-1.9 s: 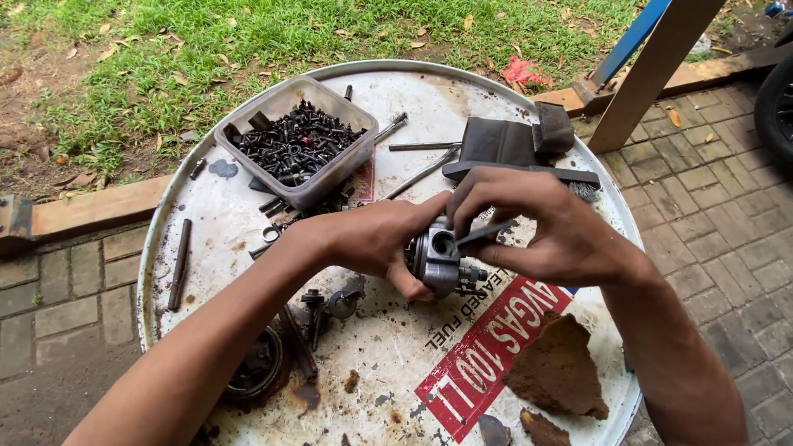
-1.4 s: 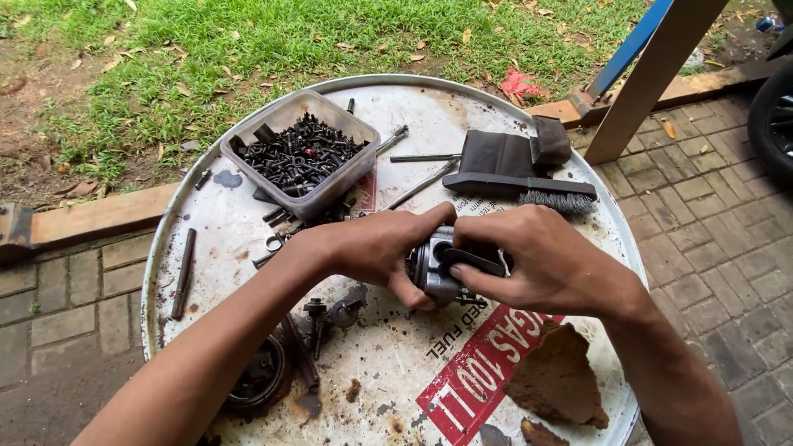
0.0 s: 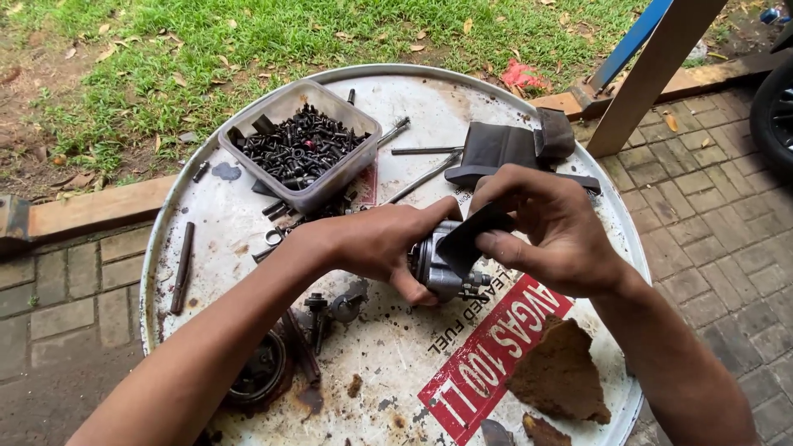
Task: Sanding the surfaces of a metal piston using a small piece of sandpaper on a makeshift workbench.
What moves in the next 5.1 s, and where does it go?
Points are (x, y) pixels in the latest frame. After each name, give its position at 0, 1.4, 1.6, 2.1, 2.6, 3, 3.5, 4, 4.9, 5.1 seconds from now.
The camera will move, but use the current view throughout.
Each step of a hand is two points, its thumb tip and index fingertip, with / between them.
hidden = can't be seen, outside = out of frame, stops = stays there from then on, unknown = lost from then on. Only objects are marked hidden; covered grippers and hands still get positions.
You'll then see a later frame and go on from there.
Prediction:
small black sandpaper piece: (468, 242) (459, 273) (468, 266) (451, 268) (460, 264) (457, 264) (437, 261) (423, 256) (464, 261) (457, 256)
left hand: (432, 320)/(457, 224) (426, 313)/(442, 240) (428, 309)/(441, 236) (426, 314)/(439, 235) (426, 305)/(440, 234) (425, 308)/(440, 235) (426, 308)/(447, 235) (421, 300)/(462, 245) (430, 308)/(442, 240) (424, 305)/(457, 231)
right hand: (481, 237)/(473, 215) (448, 276)/(453, 261) (450, 275)/(455, 256) (453, 272)/(470, 268) (467, 283)/(468, 263) (458, 280)/(466, 263) (428, 281)/(444, 260) (418, 271)/(422, 254) (463, 282)/(467, 258) (452, 279)/(455, 256)

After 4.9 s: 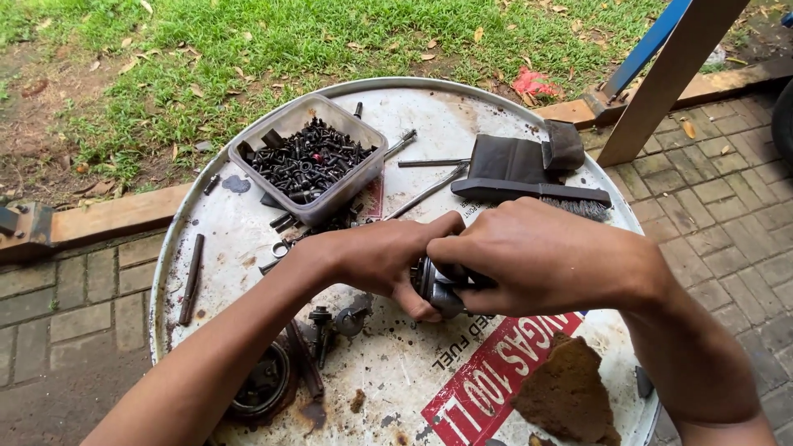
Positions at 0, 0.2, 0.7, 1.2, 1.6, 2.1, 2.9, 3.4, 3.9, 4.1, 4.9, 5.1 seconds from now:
small black sandpaper piece: (467, 278) (460, 272) (462, 270) (453, 282) (448, 282) (451, 278) (441, 275) (461, 279) (486, 267) (486, 277) (465, 282) (452, 280)
left hand: (433, 324)/(445, 255) (427, 320)/(460, 246) (424, 324)/(478, 259) (427, 323)/(446, 254) (429, 324)/(449, 254) (428, 322)/(459, 258) (429, 328)/(449, 258) (432, 329)/(448, 255) (431, 330)/(466, 263) (430, 328)/(446, 256) stops
right hand: (466, 298)/(470, 274) (455, 295)/(458, 272) (446, 296)/(430, 261) (459, 302)/(469, 282) (454, 300)/(465, 282) (446, 298)/(465, 278) (449, 294)/(450, 268) (474, 276)/(484, 281) (477, 301)/(446, 278) (476, 295)/(481, 283) (467, 299)/(480, 284) (439, 297)/(459, 277)

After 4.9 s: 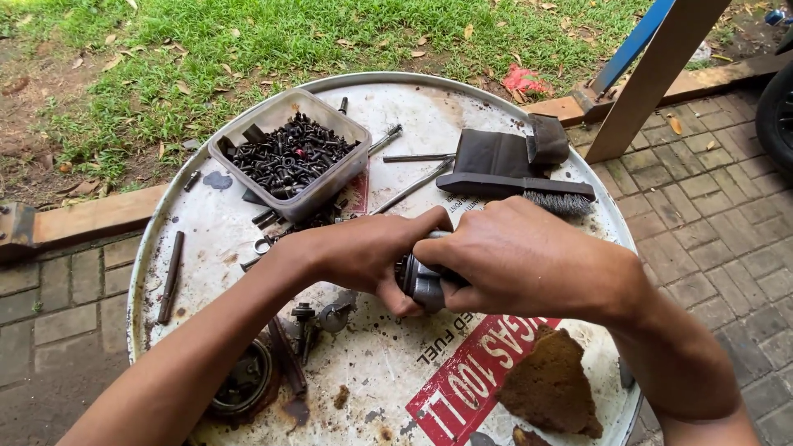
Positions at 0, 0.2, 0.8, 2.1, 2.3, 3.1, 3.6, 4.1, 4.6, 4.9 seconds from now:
silver metal piston: (423, 278) (415, 278) (407, 276) (395, 267) (404, 265) stops
small black sandpaper piece: (449, 275) (435, 274) (428, 261) (411, 259) (431, 249) (445, 244) (438, 253) (436, 253) (438, 243) (435, 245)
left hand: (402, 316)/(430, 247) (404, 320)/(428, 249) (391, 307)/(421, 246) (384, 297)/(403, 236) (387, 306)/(403, 232) (387, 306)/(401, 232) (391, 302)/(402, 236) (391, 300)/(401, 233) (391, 303)/(419, 226) (391, 300)/(426, 230)
right hand: (450, 292)/(463, 277) (422, 291)/(442, 271) (419, 278)/(424, 262) (402, 272)/(393, 250) (419, 269)/(423, 251) (436, 257)/(429, 250) (421, 266)/(400, 252) (434, 271)/(433, 260) (423, 266)/(415, 254) (419, 271)/(405, 258)

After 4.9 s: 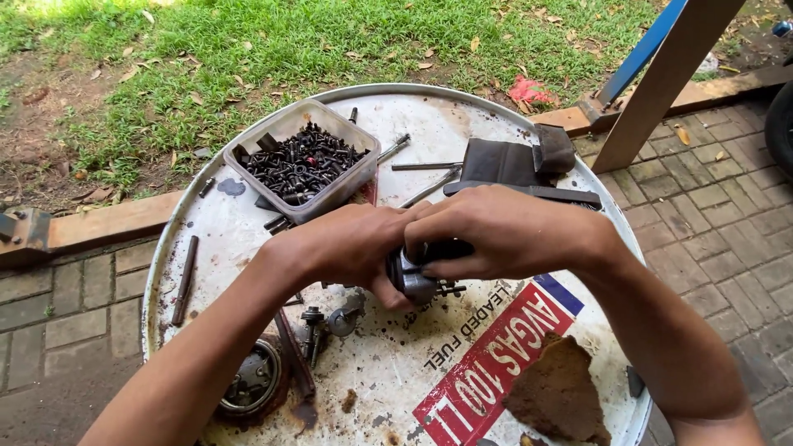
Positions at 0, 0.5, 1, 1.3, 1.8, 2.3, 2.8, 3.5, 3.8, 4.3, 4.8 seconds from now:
small black sandpaper piece: (445, 250) (444, 248) (438, 247) (441, 251) (432, 254) (426, 252) (459, 235) (453, 262) (451, 261) (471, 240) (439, 264)
left hand: (400, 304)/(436, 236) (402, 307)/(423, 242) (405, 312)/(425, 242) (402, 311)/(423, 241) (400, 308)/(425, 235) (398, 307)/(435, 234) (407, 317)/(426, 237) (402, 312)/(423, 236) (409, 310)/(422, 236) (413, 311)/(415, 236) (423, 316)/(408, 241)
right hand: (429, 275)/(415, 262) (427, 273)/(410, 261) (409, 275)/(389, 257) (418, 274)/(404, 261) (402, 274)/(385, 261) (399, 274)/(381, 261) (440, 237)/(416, 225) (442, 279)/(440, 264) (437, 278)/(438, 260) (455, 252)/(450, 244) (437, 269)/(441, 261)

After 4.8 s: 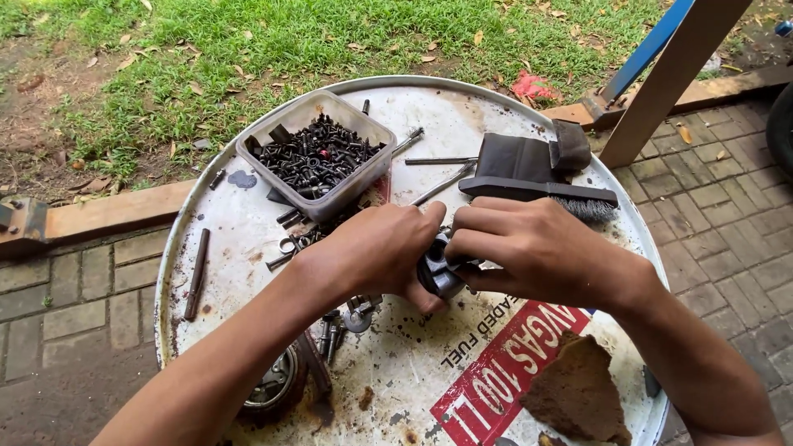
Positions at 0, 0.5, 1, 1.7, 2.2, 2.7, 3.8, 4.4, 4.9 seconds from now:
small black sandpaper piece: (461, 261) (469, 258) (477, 256) (476, 257) (472, 259) (459, 256) (465, 257) (471, 254) (460, 258)
left hand: (442, 314)/(425, 237) (439, 308)/(426, 234) (435, 307)/(428, 239) (424, 316)/(431, 236) (418, 311)/(427, 238) (427, 307)/(432, 244) (432, 313)/(436, 246) stops
right hand: (458, 266)/(463, 258) (460, 269)/(458, 253) (460, 266)/(446, 247) (462, 278)/(446, 252) (450, 274)/(437, 256) (438, 274)/(421, 245) (447, 273)/(430, 251) (453, 271)/(428, 257) (444, 271)/(425, 250)

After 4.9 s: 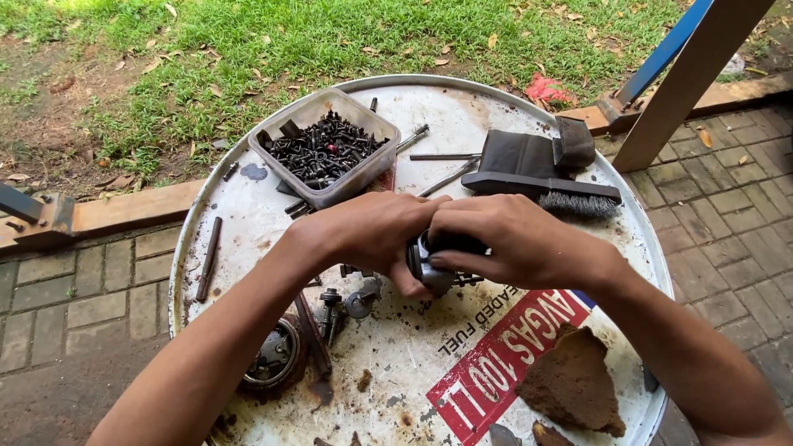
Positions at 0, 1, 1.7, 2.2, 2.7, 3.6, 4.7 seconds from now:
right hand: (442, 257)/(424, 236) (450, 255)/(430, 245) (433, 255)/(424, 238) (442, 256)/(427, 242) (450, 259)/(431, 243) (451, 258)/(431, 238) (455, 267)/(444, 249)

